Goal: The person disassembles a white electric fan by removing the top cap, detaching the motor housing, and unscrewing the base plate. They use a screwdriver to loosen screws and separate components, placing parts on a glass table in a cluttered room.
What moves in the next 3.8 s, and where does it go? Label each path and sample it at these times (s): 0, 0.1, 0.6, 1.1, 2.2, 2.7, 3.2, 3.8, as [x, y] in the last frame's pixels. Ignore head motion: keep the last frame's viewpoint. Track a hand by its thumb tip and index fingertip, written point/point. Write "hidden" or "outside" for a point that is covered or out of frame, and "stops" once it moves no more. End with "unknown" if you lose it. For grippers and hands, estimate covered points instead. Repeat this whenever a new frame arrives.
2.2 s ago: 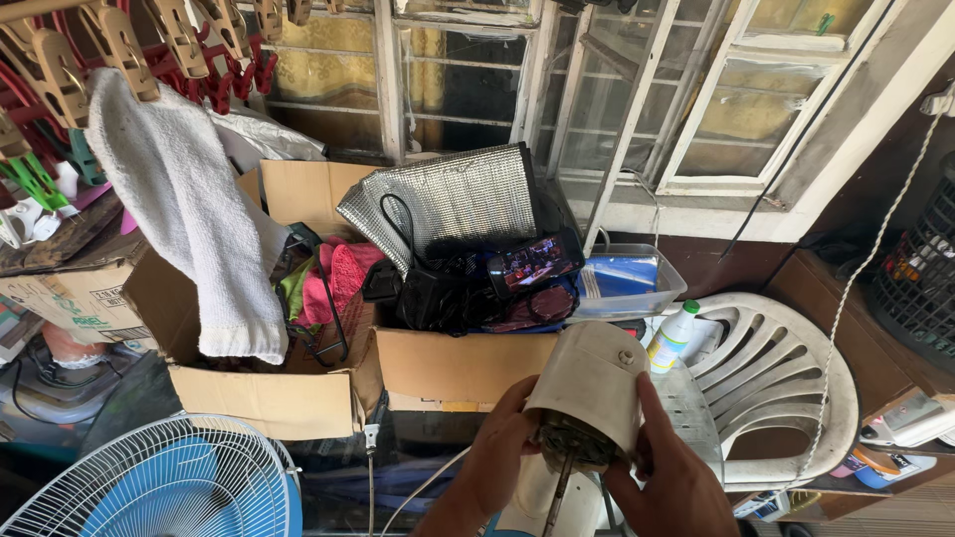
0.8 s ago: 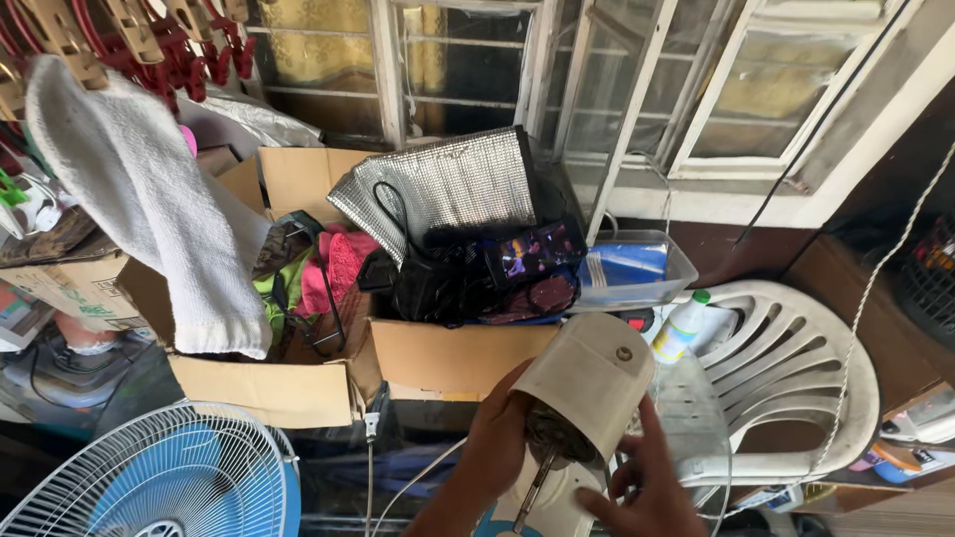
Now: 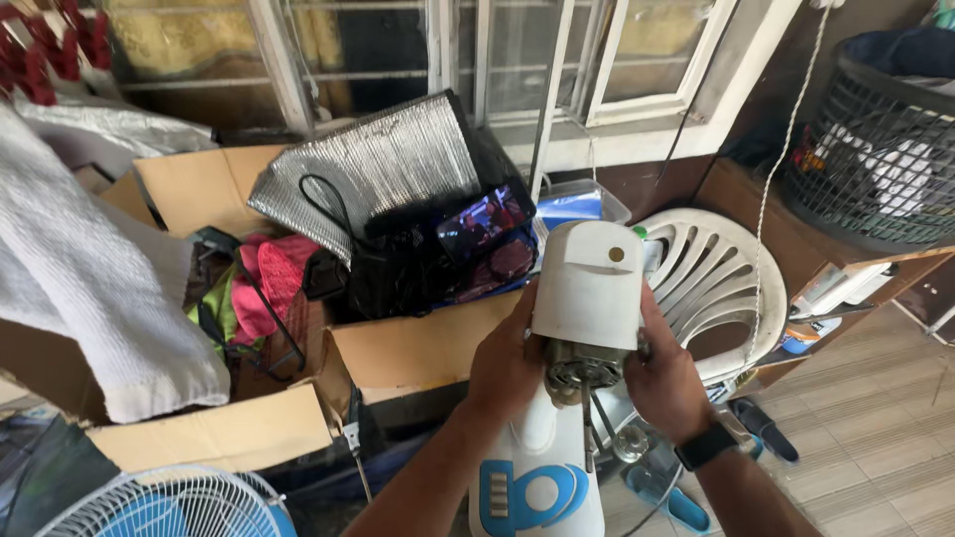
white plastic motor cover: [591, 286] [590, 278] [554, 225] [643, 181] [353, 497] [334, 482] stops
white and blue fan body with motor: [543, 436] [543, 436] [543, 436] [543, 436] [543, 436] [543, 436] [616, 382] [599, 372]
red and black screwdriver: [642, 346] [645, 338] [651, 322] [659, 406] [661, 378] [670, 372] [637, 333] [650, 373]
left hand: [539, 329]/[537, 280] [545, 312]/[539, 263] [507, 267]/[508, 249] [576, 204]/[574, 217] [318, 506]/[311, 524] [603, 429]/[515, 357] [637, 383]/[536, 319] [639, 400]/[538, 329]
right hand: [632, 362]/[639, 280] [620, 345]/[640, 270] [617, 327]/[623, 285] [625, 376]/[598, 340] [621, 349]/[605, 323] [624, 344]/[615, 314] [617, 347]/[593, 329] [634, 387]/[604, 371]

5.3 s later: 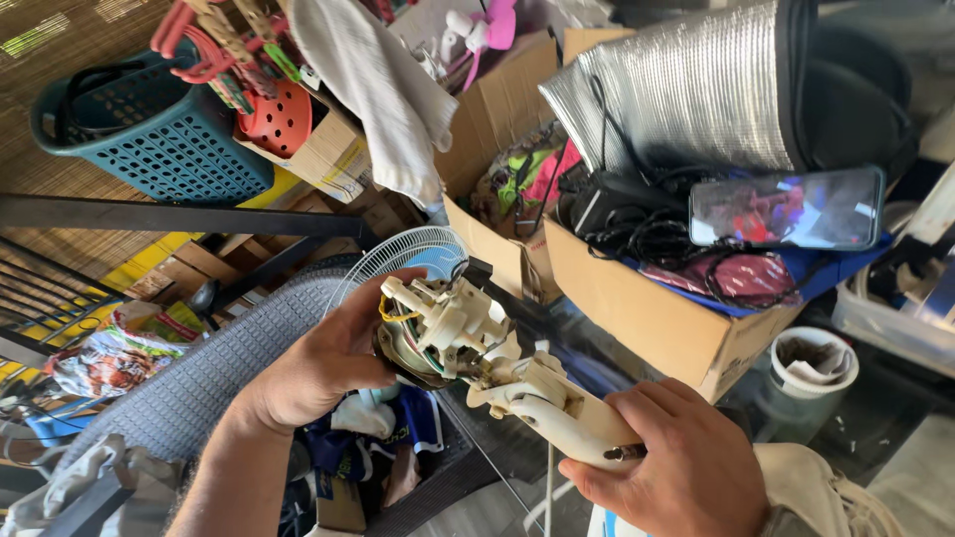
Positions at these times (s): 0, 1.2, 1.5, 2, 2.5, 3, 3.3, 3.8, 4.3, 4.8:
white and blue fan body with motor: [515, 385] [446, 409] [455, 404] [461, 378] [480, 374] [518, 348] [529, 362] [563, 405] [555, 403] [516, 378]
red and black screwdriver: [627, 452] hidden hidden [617, 460] hidden hidden hidden hidden [653, 429] hidden
left hand: [391, 383]/[427, 277] [311, 408]/[360, 286] [311, 402]/[364, 286] [327, 393]/[356, 285] [322, 378]/[375, 254] [367, 355]/[407, 222] [418, 349]/[466, 223] [511, 392]/[549, 281] [537, 385]/[572, 292] [496, 343]/[514, 281]
right hand: [575, 469]/[614, 410] [561, 428]/[600, 365] [553, 429]/[585, 372] [557, 446]/[610, 381] [623, 392]/[634, 375] [624, 388]/[643, 361] [593, 406]/[622, 371] [603, 424]/[626, 390] [606, 429]/[621, 408] [786, 497]/[799, 481]

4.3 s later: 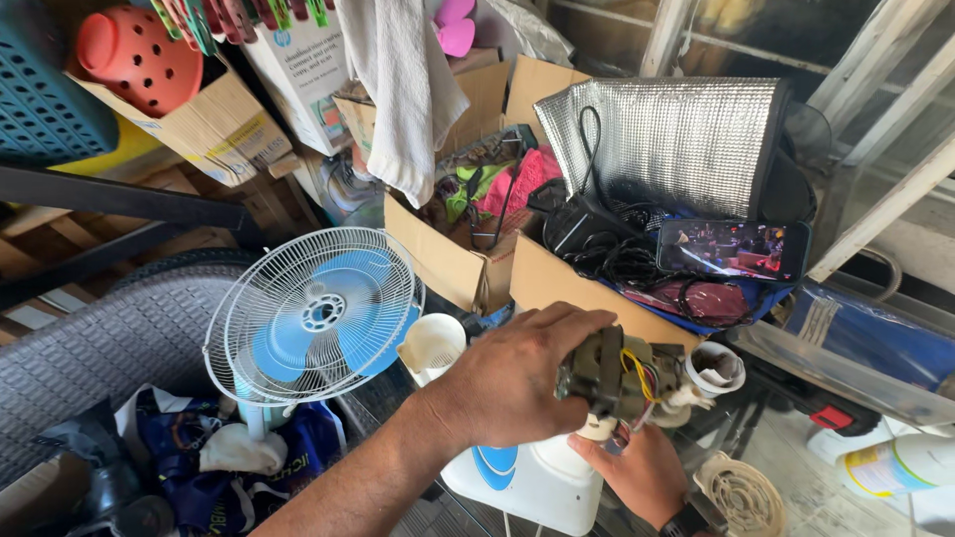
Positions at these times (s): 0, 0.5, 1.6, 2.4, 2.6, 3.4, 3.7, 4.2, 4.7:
white and blue fan body with motor: [585, 430] [537, 403] [566, 407] [667, 415] [662, 415] [637, 391] [646, 391] [663, 412] [644, 410]
red and black screwdriver: [616, 442] hidden [795, 528] [746, 486] [738, 477] [750, 466] [753, 462] [758, 368] [748, 327]
left hand: [570, 412]/[603, 314] [511, 366]/[525, 298] [588, 384]/[575, 300] [632, 373]/[615, 299] [622, 372]/[611, 298] [593, 317]/[581, 257] [595, 336]/[586, 274] [628, 386]/[621, 317] [616, 371]/[604, 303]
right hand: [574, 445]/[583, 422] [696, 488]/[700, 473] outside/[793, 496] [764, 533]/[733, 456] [759, 522]/[739, 450] [763, 501]/[752, 447] [766, 497]/[761, 447] [765, 414]/[756, 388] [770, 359]/[757, 323]

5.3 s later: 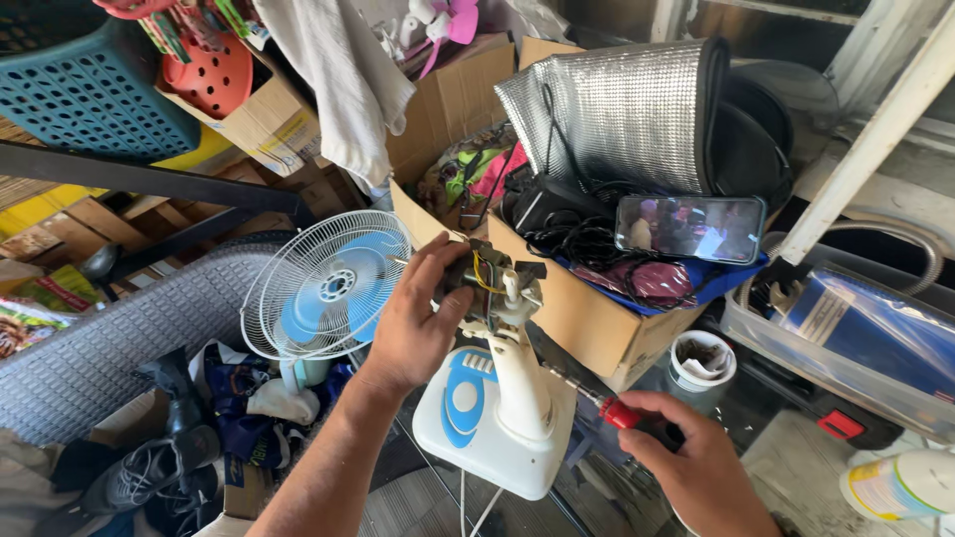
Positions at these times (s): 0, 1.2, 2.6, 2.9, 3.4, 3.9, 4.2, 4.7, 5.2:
white and blue fan body with motor: [504, 365] [528, 360] [545, 402] [557, 406] [557, 410] [559, 422] [558, 425] [549, 420] [548, 426]
red and black screwdriver: [615, 412] [592, 378] [614, 434] [633, 437] [634, 426] [628, 396] [630, 448] [611, 414] [625, 460]
left hand: [465, 294]/[461, 244] [517, 362]/[517, 339] [582, 440]/[534, 395] [581, 426]/[526, 372] [583, 424]/[538, 371] [577, 436]/[540, 402] [572, 444]/[534, 422] [566, 440]/[532, 424] [574, 440]/[529, 434]
right hand: [621, 433]/[620, 402] [566, 324]/[562, 328] [600, 411]/[584, 395] [592, 375]/[600, 421] [587, 372]/[599, 411] [599, 398]/[588, 390] [585, 382]/[585, 426] [579, 422]/[579, 414] [596, 398]/[580, 421]

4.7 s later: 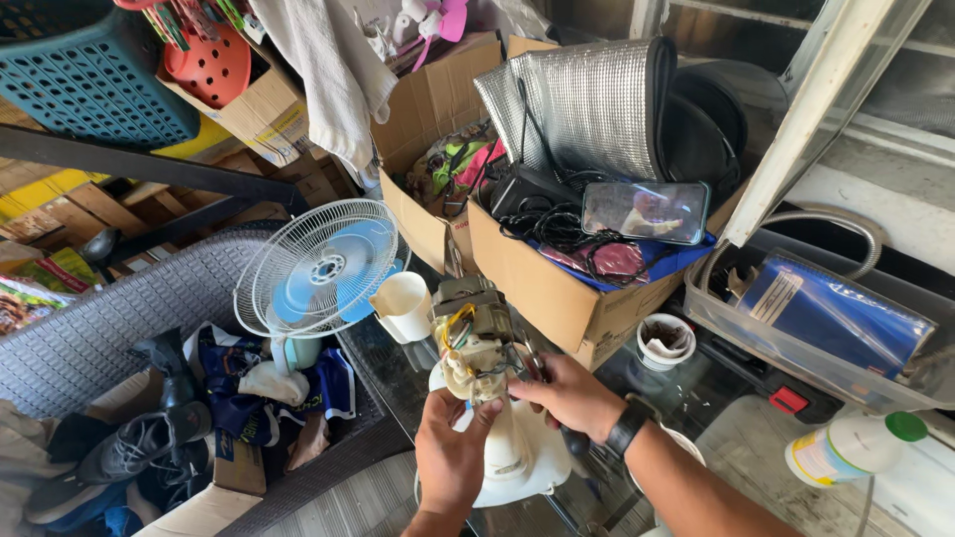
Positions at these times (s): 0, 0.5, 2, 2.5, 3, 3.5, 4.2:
white and blue fan body with motor: [488, 388] [486, 392] [479, 403] [482, 404] [497, 395] [550, 400] [565, 409]
red and black screwdriver: [545, 385] [554, 426] [531, 410] [544, 406] [559, 444] [632, 462] [672, 460]
left hand: [498, 404]/[472, 390] [502, 402]/[467, 398] [497, 420]/[472, 395] [494, 420]/[472, 391] [502, 427]/[475, 392] [492, 429]/[496, 393] [493, 430]/[499, 391]
right hand: [515, 390]/[518, 385] [532, 370]/[518, 391] [517, 414]/[516, 397] [515, 423]/[514, 405] [527, 412]/[522, 398] [631, 436]/[614, 380] [671, 395]/[635, 403]

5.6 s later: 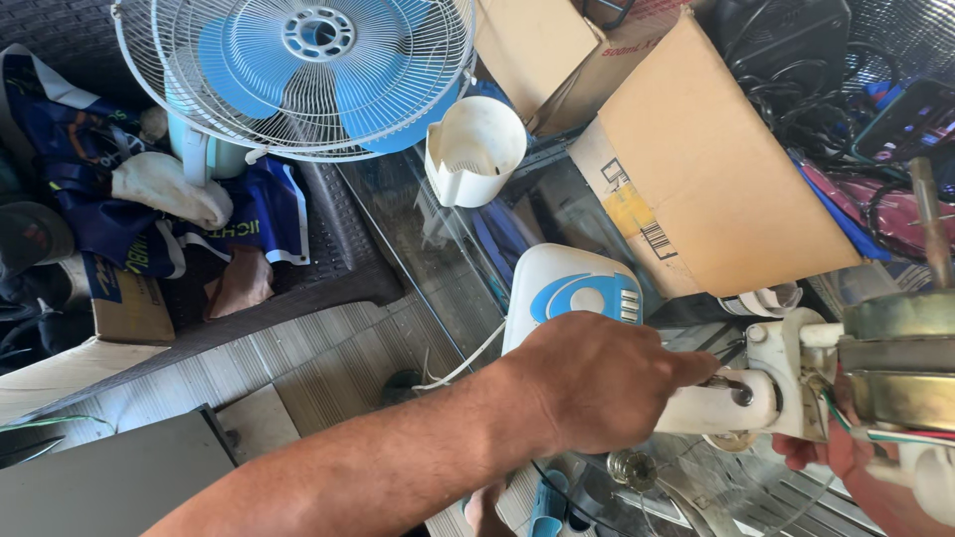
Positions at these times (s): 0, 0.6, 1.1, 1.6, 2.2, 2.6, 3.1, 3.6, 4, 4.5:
white and blue fan body with motor: [754, 395] [755, 402] [753, 394] [705, 393] [739, 391] [749, 394] [752, 393] [761, 404] [752, 405] [741, 397]
red and black screwdriver: [719, 383] [661, 364] [658, 350] [663, 365] [670, 384] [674, 383] [694, 387] [714, 391] [684, 380] [677, 379]
left hand: [664, 408]/[709, 374] [660, 403]/[745, 382] [673, 398]/[735, 383] [634, 412]/[718, 395] [663, 401]/[743, 398] [680, 405]/[745, 405] [665, 409]/[745, 398] [750, 435]/[732, 398] [731, 412]/[720, 391] [728, 407]/[713, 392]
right hand: [864, 393]/[808, 379] [817, 399]/[771, 416] [824, 394]/[748, 414] [808, 423]/[747, 404] [817, 427]/[791, 401] [813, 424]/[774, 393] [833, 424]/[788, 392] [808, 417]/[781, 382] [812, 432]/[787, 386] [807, 431]/[788, 402]

